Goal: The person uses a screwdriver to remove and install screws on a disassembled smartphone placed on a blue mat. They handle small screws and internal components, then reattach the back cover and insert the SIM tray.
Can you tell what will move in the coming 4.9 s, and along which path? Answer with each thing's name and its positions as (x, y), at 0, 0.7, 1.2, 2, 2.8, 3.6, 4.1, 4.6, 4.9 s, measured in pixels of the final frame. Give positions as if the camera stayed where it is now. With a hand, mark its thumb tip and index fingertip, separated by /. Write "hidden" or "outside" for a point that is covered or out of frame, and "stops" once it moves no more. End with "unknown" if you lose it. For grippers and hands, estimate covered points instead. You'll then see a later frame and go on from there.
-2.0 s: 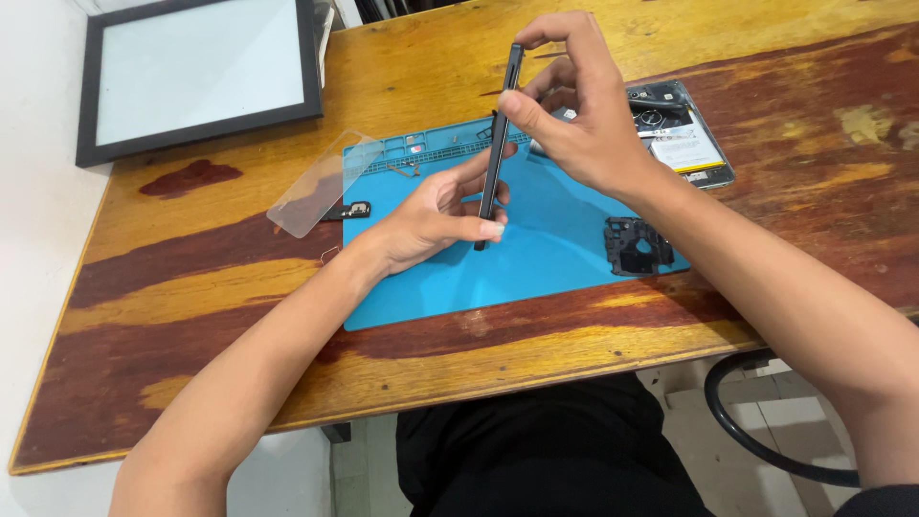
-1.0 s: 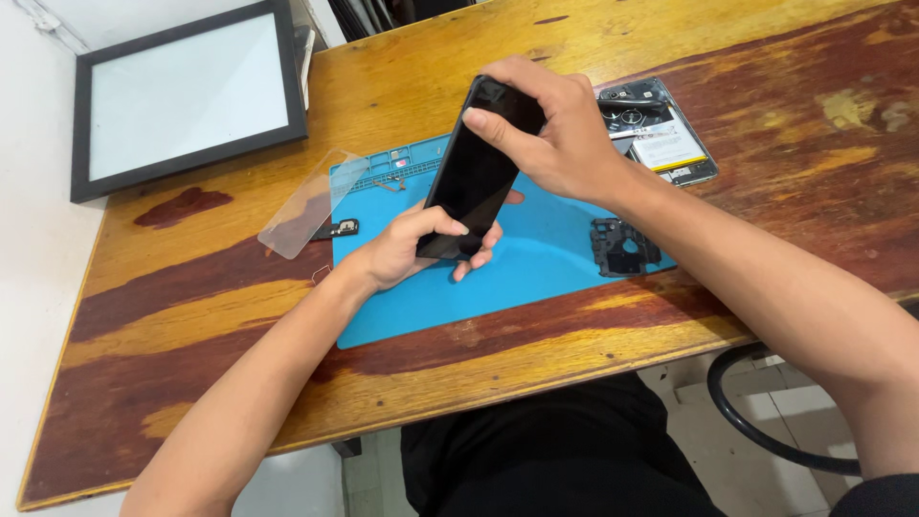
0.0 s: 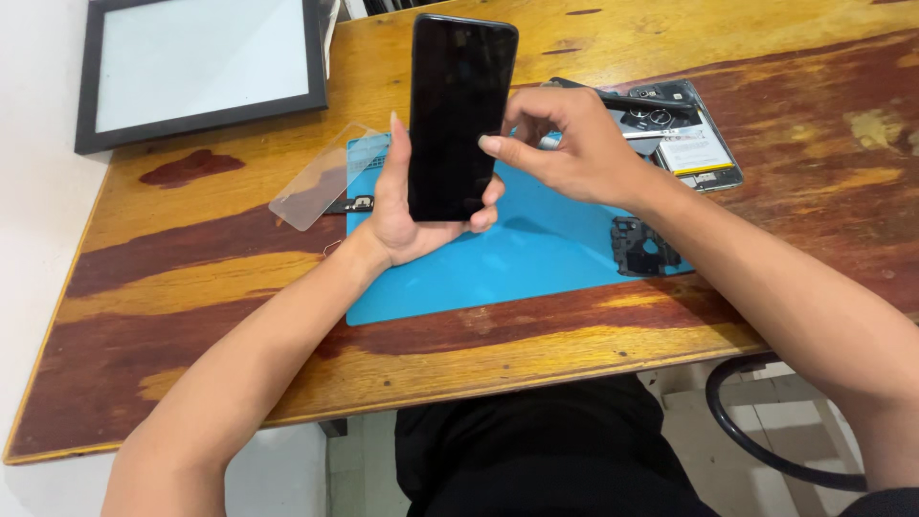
black smartphone with open back: (458, 121) (412, 87) (327, 119) (479, 214) (488, 246) stops
black SIM tray: hidden (405, 227) (405, 227) hidden hidden (397, 205) (421, 182) (441, 205) (437, 205)
small black brush: (625, 99) hidden hidden hidden (594, 92) (541, 201) (565, 195) (578, 201) (587, 220)
left hand: (384, 114)/(486, 147) (445, 143)/(450, 121) (356, 163)/(312, 104) (472, 264)/(474, 176) (422, 223)/(431, 178) (397, 202)/(392, 198) (425, 189)/(421, 177) (444, 199)/(452, 190) (441, 199)/(447, 192)
right hand: (488, 146)/(501, 146) (549, 57)/(518, 90) (509, 132)/(521, 123) (578, 115)/(572, 105) (627, 91)/(627, 82) (572, 190)/(579, 189) (586, 194)/(610, 189) (594, 195)/(626, 184) (601, 200)/(626, 195)

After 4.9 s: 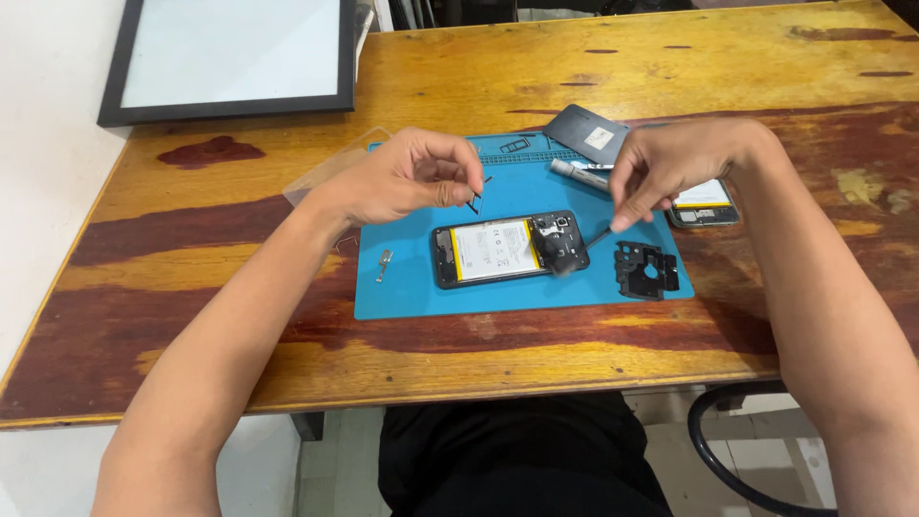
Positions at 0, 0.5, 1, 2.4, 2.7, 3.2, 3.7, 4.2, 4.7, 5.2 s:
black SIM tray: (470, 204) (467, 189) (446, 183) hidden (460, 145) hidden hidden hidden (464, 146) (464, 146)
black SIM tray: (514, 145) (514, 145) (514, 145) (514, 145) (514, 145) (514, 145) (507, 149) (499, 154) (469, 183) (471, 200)
small black brush: (600, 236) (592, 206) (589, 224) (499, 219) (501, 265) (513, 271) (520, 259) (528, 256) (531, 240) (544, 197)
left hand: (469, 201)/(473, 196) (457, 183)/(465, 181) (450, 185)/(450, 171) (443, 153)/(443, 146) (453, 163)/(454, 150) (506, 150)/(490, 140) (523, 149)/(510, 144) (492, 158)/(500, 149) (465, 185)/(474, 172) (463, 210)/(468, 202)
right hand: (608, 221)/(631, 219) (613, 208)/(637, 209) (607, 217)/(623, 212) (524, 225)/(504, 212) (530, 262)/(513, 257) (546, 273)/(531, 268) (553, 259)/(540, 252) (551, 251)/(537, 248) (547, 244)/(529, 229) (565, 207)/(565, 200)

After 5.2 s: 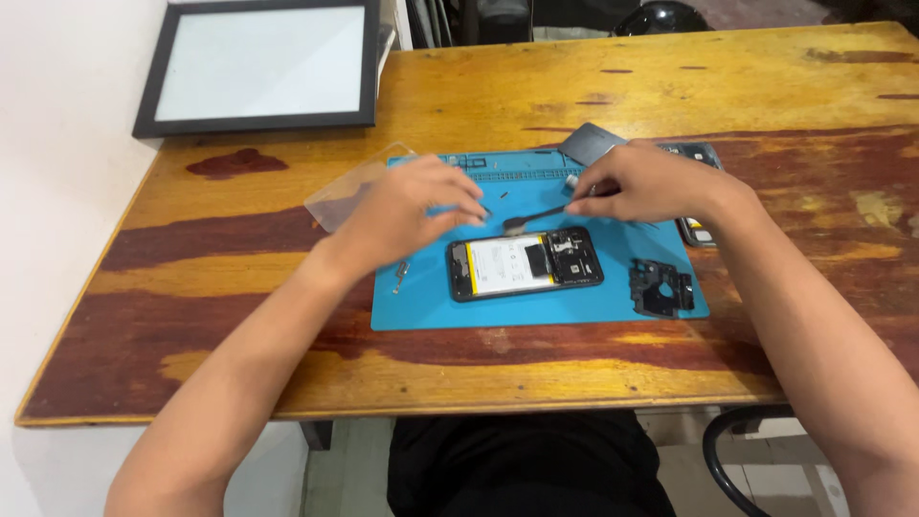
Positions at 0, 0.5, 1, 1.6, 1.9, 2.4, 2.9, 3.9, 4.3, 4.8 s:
black smartphone with open back: (524, 263) (524, 263) (524, 263) (527, 258) (527, 259) (512, 240) (500, 253) (423, 187) (418, 183) (421, 195)
black SIM tray: (482, 213) (516, 233) (512, 230) (564, 133) (560, 130) (571, 100) (542, 129) (511, 206) (511, 210) (509, 227)
small black brush: (554, 211) hidden hidden (583, 184) stops
left hand: (475, 223)/(480, 215) (510, 250)/(502, 231) (517, 248)/(510, 205) (549, 297)/(519, 219) (546, 303)/(514, 233) (544, 283)/(507, 234) (501, 265)/(493, 251) (451, 193)/(479, 184) (451, 192)/(477, 182) (457, 206)/(475, 185)
right hand: (575, 220)/(575, 214) (531, 223)/(531, 220) (533, 240)/(521, 230) (575, 152)/(573, 144) (571, 150)/(571, 142) (572, 131)/(575, 121) (554, 148)/(556, 134) (532, 211)/(513, 192) (531, 219)/(516, 200) (533, 236)/(523, 216)

